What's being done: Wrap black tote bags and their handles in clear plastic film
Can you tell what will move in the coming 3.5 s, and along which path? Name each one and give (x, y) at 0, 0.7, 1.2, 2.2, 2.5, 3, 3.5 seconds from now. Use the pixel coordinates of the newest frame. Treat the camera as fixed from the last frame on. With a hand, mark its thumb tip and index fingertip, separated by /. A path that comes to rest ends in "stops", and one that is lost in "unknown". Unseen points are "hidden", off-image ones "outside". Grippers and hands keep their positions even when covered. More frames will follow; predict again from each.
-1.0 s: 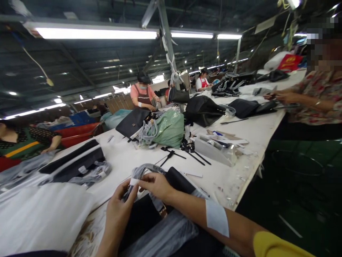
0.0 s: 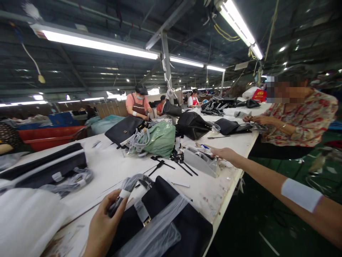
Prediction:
black tote bag with film band and coiled strap: (160, 223) (155, 237) (147, 247) (146, 247) (146, 230) (148, 248) (151, 242)
left hand: (127, 198)/(121, 192) (126, 197)/(121, 191) (124, 199)/(120, 193) (125, 201)/(123, 193) (124, 202)/(121, 194) (122, 199)/(119, 193) (101, 193)/(99, 181)
right hand: (210, 150)/(212, 155) (217, 165)/(219, 171) (124, 200)/(123, 200) (123, 201)/(125, 198) (124, 200)/(126, 199) (123, 201)/(121, 197) (146, 181)/(143, 176)

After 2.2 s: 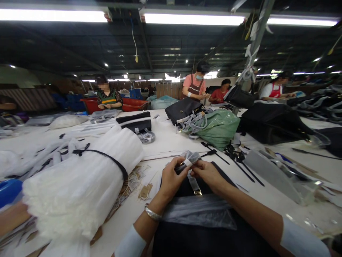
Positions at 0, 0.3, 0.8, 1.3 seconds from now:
black tote bag with film band and coiled strap: (202, 212) (203, 200) (204, 214) (208, 212)
left hand: (190, 168)/(188, 161) (188, 168)/(186, 161) (186, 165)/(183, 159) (171, 152)/(170, 143)
right hand: (189, 167)/(187, 166) (188, 167)/(187, 167) (189, 167)/(185, 163) (209, 161)/(204, 156)

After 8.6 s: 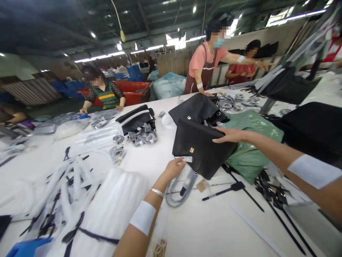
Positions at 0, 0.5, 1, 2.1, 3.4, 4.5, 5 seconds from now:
black tote bag with gold clasp: (203, 146) (208, 137) (253, 173) (218, 245) (206, 237) (215, 232) (215, 229)
left hand: (184, 163)/(184, 159) (199, 182)/(195, 174) (207, 231)/(209, 217) outside (215, 226)/(218, 218) (201, 222)/(201, 216) (195, 205)/(194, 201)
right hand: (214, 138)/(215, 127) (226, 134)/(233, 131) unknown

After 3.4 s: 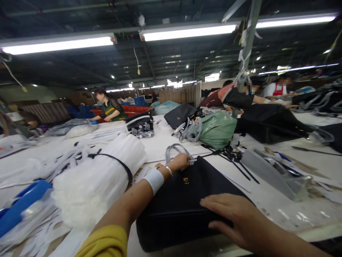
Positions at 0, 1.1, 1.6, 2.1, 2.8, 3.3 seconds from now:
black tote bag with gold clasp: (190, 200) (197, 201) (197, 196) (189, 196) (193, 199) (194, 198)
left hand: (189, 163)/(192, 160) (181, 166)/(181, 166) (178, 160)/(178, 159) (169, 157)/(171, 150) (172, 155)/(174, 149) (176, 166)/(176, 163)

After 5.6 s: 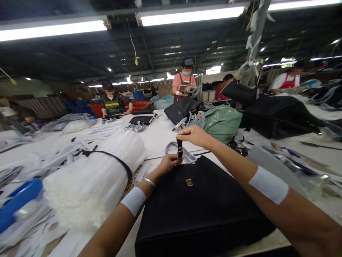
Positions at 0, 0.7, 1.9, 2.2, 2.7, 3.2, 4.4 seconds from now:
black tote bag with gold clasp: (200, 203) (199, 206) (200, 201) (202, 205) (204, 212) (202, 195) (191, 167)
right hand: (179, 137)/(178, 140) (195, 194)/(192, 200) (256, 200)/(238, 190) (226, 169)/(219, 167) (191, 169)/(187, 169) (190, 169)/(188, 170) (191, 173)/(183, 168)

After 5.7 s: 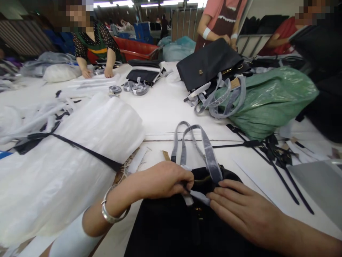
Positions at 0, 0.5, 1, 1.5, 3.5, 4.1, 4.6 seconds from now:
black tote bag with gold clasp: (198, 228) (206, 221) (205, 219) (207, 218) outside (237, 240) (242, 252)
left hand: (185, 191)/(191, 194) (192, 171)/(194, 173) (198, 180)/(197, 176) (192, 171)/(192, 167) outside/(290, 206) (232, 209)/(229, 189) (231, 218)/(232, 196)
right hand: (224, 212)/(207, 210) (207, 178)/(203, 178) (201, 179)/(197, 175) (209, 169)/(204, 164) unknown

